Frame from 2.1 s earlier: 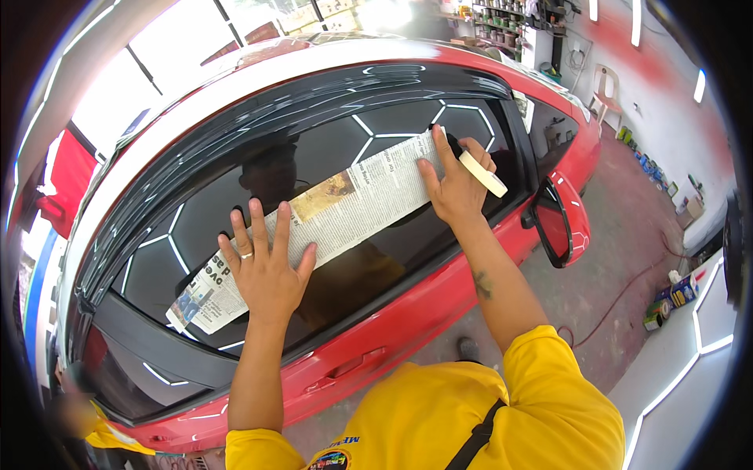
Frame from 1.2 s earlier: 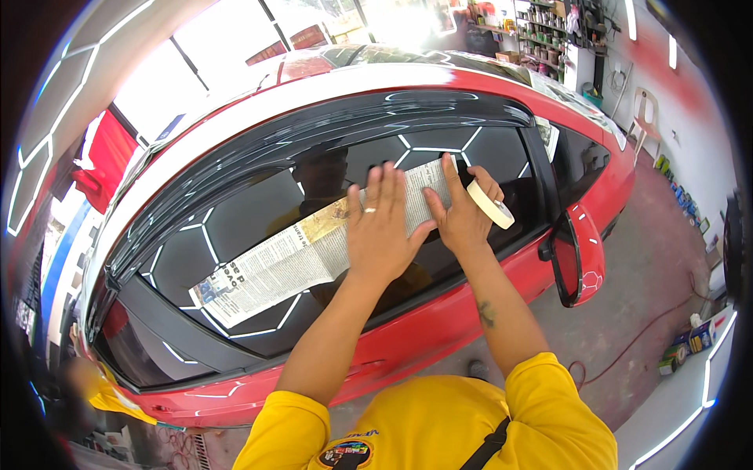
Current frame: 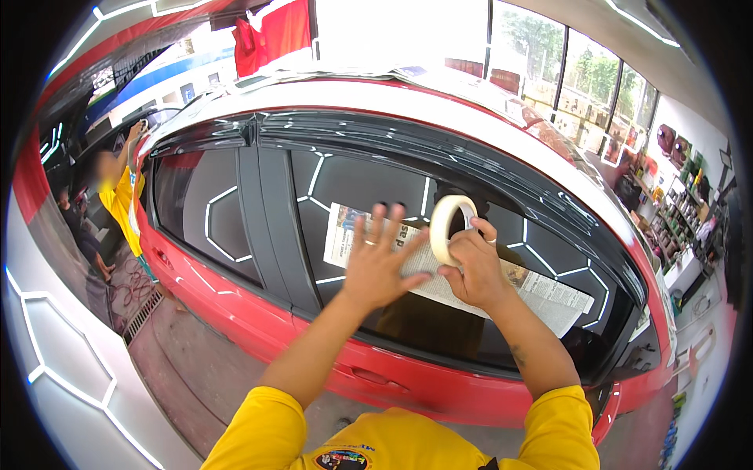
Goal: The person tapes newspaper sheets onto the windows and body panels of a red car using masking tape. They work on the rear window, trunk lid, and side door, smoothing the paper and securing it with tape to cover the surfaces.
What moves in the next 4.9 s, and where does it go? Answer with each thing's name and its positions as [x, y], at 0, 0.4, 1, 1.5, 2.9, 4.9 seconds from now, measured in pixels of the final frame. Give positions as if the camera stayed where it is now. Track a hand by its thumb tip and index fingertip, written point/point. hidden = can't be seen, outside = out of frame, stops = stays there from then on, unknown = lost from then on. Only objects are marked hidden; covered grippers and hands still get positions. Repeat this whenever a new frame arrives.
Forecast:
newspaper strip: [456, 280] [461, 285] [465, 278] [445, 281] [433, 269] [455, 274]
masking tape roll: [453, 229] [438, 224] [448, 226] [443, 232] [443, 235] hidden
left hand: [426, 274]/[425, 229] [416, 267]/[406, 235] [425, 252]/[421, 241] [409, 250]/[404, 239] [337, 202]/[324, 200] [462, 268]/[419, 215]
right hand: [437, 265]/[443, 253] [430, 263]/[427, 242] [430, 262]/[432, 238] [428, 269]/[435, 253] [437, 268]/[444, 257] [500, 286]/[481, 255]

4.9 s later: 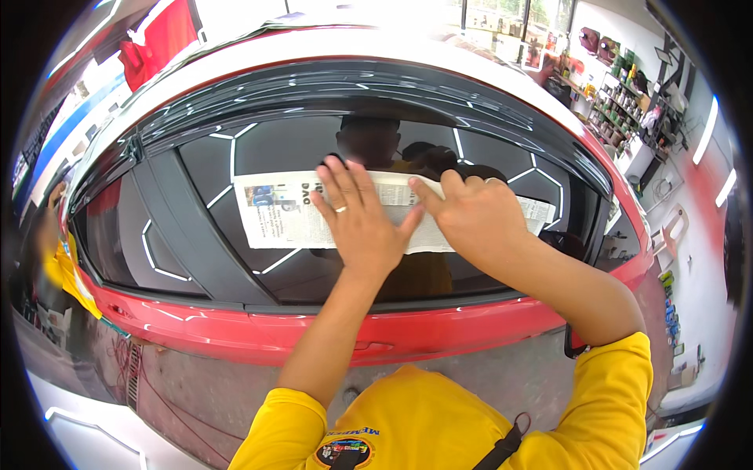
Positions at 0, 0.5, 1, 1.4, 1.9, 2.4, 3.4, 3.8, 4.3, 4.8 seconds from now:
newspaper strip: [398, 211] [412, 216] [402, 213] [422, 213] [428, 214] [435, 211] [405, 213] [401, 212] [397, 147] [422, 159]
masking tape roll: hidden [533, 211] [572, 225] [595, 235] [579, 213] [611, 257] [653, 341] [532, 275] [558, 146] [510, 240]
left hand: [404, 203]/[337, 160] [420, 208]/[360, 161] [457, 226]/[434, 170] [461, 228]/[444, 173] [466, 230]/[462, 183] [532, 236]/[545, 195] [331, 258]/[330, 224] [330, 229]/[337, 218] [442, 257]/[447, 216] [436, 227]/[437, 182]
right hand: [452, 211]/[420, 182] [533, 225]/[510, 206] [527, 217]/[505, 193] [589, 241]/[577, 229] [579, 222]/[566, 205] [578, 218]/[566, 203] [641, 322]/[662, 312] [466, 273]/[482, 226] [502, 137]/[503, 127] [457, 219]/[481, 183]

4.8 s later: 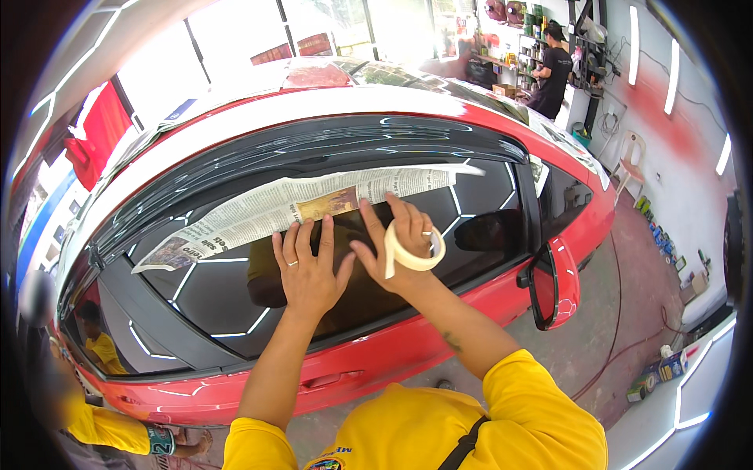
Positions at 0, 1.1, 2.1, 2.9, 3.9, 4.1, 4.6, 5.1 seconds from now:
newspaper strip: [308, 202] [288, 195] [263, 206] [229, 407] outside outside [134, 469] [124, 435]
masking tape roll: [415, 244] [385, 202] [342, 237] [358, 408] outside [157, 442] [141, 398] [143, 420]
red rear car door: [135, 367] [135, 367] [135, 367] [135, 367] [135, 367] [135, 367] [142, 377] [157, 386]
left hand: [347, 255]/[328, 218] [241, 275]/[206, 247] [182, 269]/[182, 258] outside outside outside outside [122, 450]/[125, 449]
right hand: [359, 243]/[366, 204] [328, 215]/[310, 182] [291, 251]/[277, 226] [299, 406]/[292, 412] outside [159, 456]/[149, 440] [140, 411]/[134, 399] [138, 418]/[148, 421]

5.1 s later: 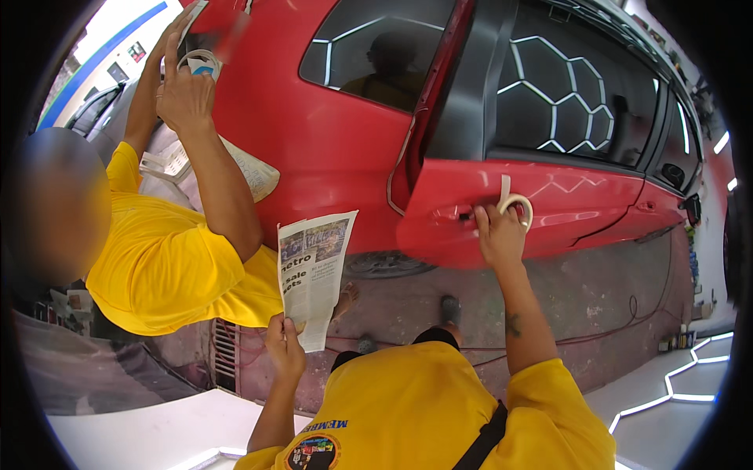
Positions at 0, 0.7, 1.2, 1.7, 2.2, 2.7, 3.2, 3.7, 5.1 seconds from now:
newspaper strip: [312, 280] [355, 279] [395, 265] [469, 226] [535, 76] [512, 40] [511, 0] outside outside
masking tape roll: [514, 213] outside outside [652, 350] [659, 111] [626, 52] [611, 13] [596, 13] [611, 30]
red rear car door: [553, 164] [645, 312] [667, 310] [661, 287] stops
left hand: [290, 321]/[294, 318] [315, 301]/[320, 301] [337, 289]/[344, 283] [441, 213]/[438, 202] [517, 64]/[512, 56] [491, 17]/[473, 16] outside outside outside
right hand: [479, 212]/[488, 221] [637, 446]/[648, 452] [651, 450]/[655, 467] [625, 321]/[635, 305] [614, 104]/[619, 85] [591, 47]/[591, 48] [575, 6]/[575, 6] outside [568, 2]/[571, 2]

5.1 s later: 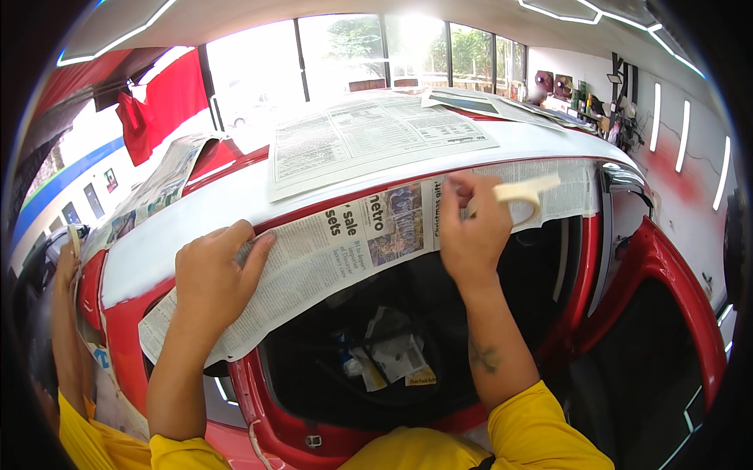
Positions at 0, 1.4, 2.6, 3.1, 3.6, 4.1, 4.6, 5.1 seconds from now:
newspaper strip: [296, 268] [282, 261] [272, 268] [265, 279] [260, 279] [259, 279] [257, 295] [253, 295]
masking tape roll: [515, 204] [455, 236] [381, 253] [371, 255] [363, 251] [339, 252] [326, 256] [315, 257]
left hand: [265, 239]/[245, 246] [272, 239]/[248, 249] [265, 236]/[232, 250] [241, 265]/[225, 268] [236, 251]/[223, 261] [240, 249]/[227, 258] [222, 280]/[210, 281] [223, 274]/[215, 284]
right hand: [438, 188]/[444, 186] [382, 238]/[382, 196] [318, 264]/[304, 220] [308, 267]/[288, 227] [302, 265]/[281, 228] [284, 273]/[262, 238] [276, 272]/[246, 243] [269, 269]/[244, 241]

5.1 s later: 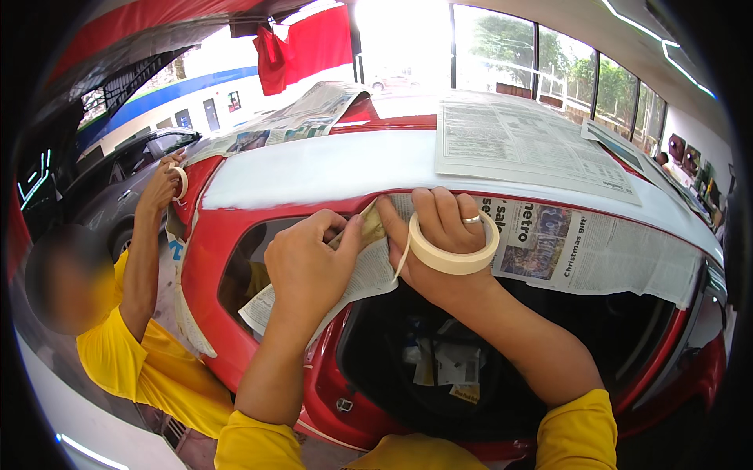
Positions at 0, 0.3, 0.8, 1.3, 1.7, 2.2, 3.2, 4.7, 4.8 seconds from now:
newspaper strip: [376, 253] [377, 252] [371, 258] [370, 260] [374, 255] [364, 259] [364, 251] stops
masking tape roll: [453, 241] [451, 237] [444, 230] [444, 234] [457, 222] [443, 230] [447, 249] stops
left hand: [354, 221]/[341, 228] [353, 220]/[341, 228] [358, 215]/[339, 222] [360, 212]/[339, 220] [345, 225]/[324, 222] [328, 238]/[320, 232] [281, 257]/[264, 241] [239, 258]/[224, 274] [261, 272]/[237, 260]
right hand: [403, 234]/[391, 199] [402, 233]/[389, 203] [401, 235]/[387, 203] [400, 232]/[385, 201] [403, 228]/[394, 195] [395, 237]/[369, 209] [387, 253]/[375, 214] [388, 257]/[378, 213] [381, 262]/[371, 215]

